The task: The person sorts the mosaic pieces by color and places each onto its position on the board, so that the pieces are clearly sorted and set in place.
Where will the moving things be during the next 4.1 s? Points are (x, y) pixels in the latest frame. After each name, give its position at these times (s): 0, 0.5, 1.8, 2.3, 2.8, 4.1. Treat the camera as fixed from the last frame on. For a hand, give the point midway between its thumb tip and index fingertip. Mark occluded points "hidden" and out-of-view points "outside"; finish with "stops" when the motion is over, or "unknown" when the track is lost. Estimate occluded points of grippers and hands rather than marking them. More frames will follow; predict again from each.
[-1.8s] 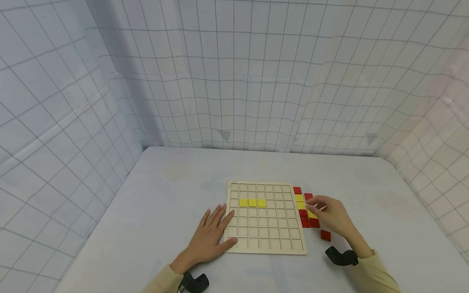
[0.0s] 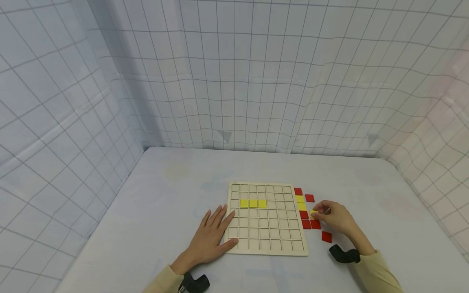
yellow square tile: (314, 212) (315, 212) (316, 211) (314, 208) (295, 203) (273, 203)
right hand: (305, 215) (304, 215) (309, 212) (307, 209) (289, 203) (268, 203)

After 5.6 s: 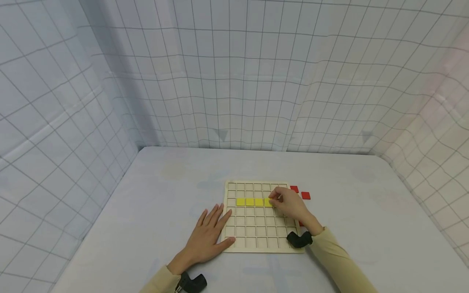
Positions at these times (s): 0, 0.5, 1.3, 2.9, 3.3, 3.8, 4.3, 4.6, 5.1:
right hand: (262, 201) (263, 203) (290, 200) (294, 206) stops

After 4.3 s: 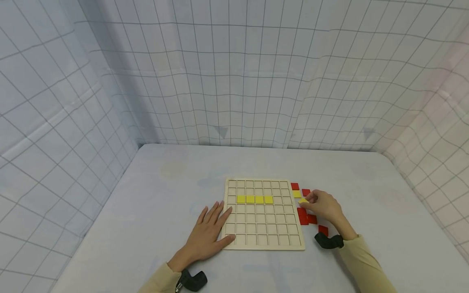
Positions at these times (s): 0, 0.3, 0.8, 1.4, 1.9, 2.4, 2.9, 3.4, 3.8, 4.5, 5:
yellow square tile: (303, 201) (304, 201) (305, 201) (305, 202) (306, 201) (300, 197) (284, 198) (279, 198) stops
right hand: (296, 205) (297, 205) (298, 205) (298, 205) (298, 204) (294, 197) (278, 197) (273, 197) stops

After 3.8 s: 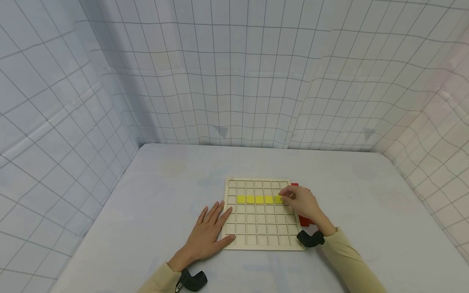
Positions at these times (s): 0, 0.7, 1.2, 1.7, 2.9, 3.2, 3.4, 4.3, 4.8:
right hand: (273, 197) (272, 198) (272, 199) (277, 196) (290, 196) (292, 199) stops

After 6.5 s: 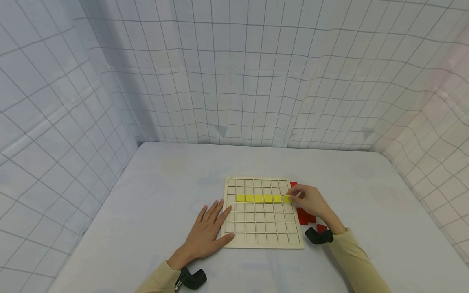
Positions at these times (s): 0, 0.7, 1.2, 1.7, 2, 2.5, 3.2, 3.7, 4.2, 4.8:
right hand: (281, 198) (281, 196) (281, 196) (285, 196) (293, 199) (304, 215) (311, 227) (312, 227) (312, 222) (315, 217)

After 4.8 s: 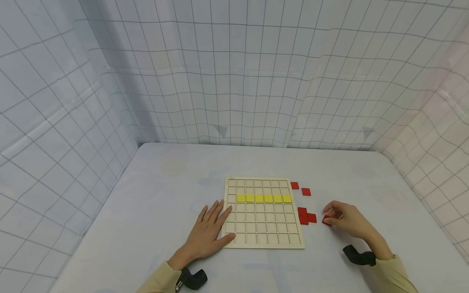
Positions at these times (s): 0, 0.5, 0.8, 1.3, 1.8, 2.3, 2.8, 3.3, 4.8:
red square tile: (326, 221) (325, 218) (317, 214) (289, 210) (268, 208) (251, 208) (243, 207) stops
right hand: (316, 217) (316, 219) (307, 214) (283, 211) (262, 210) (246, 209) (238, 206) stops

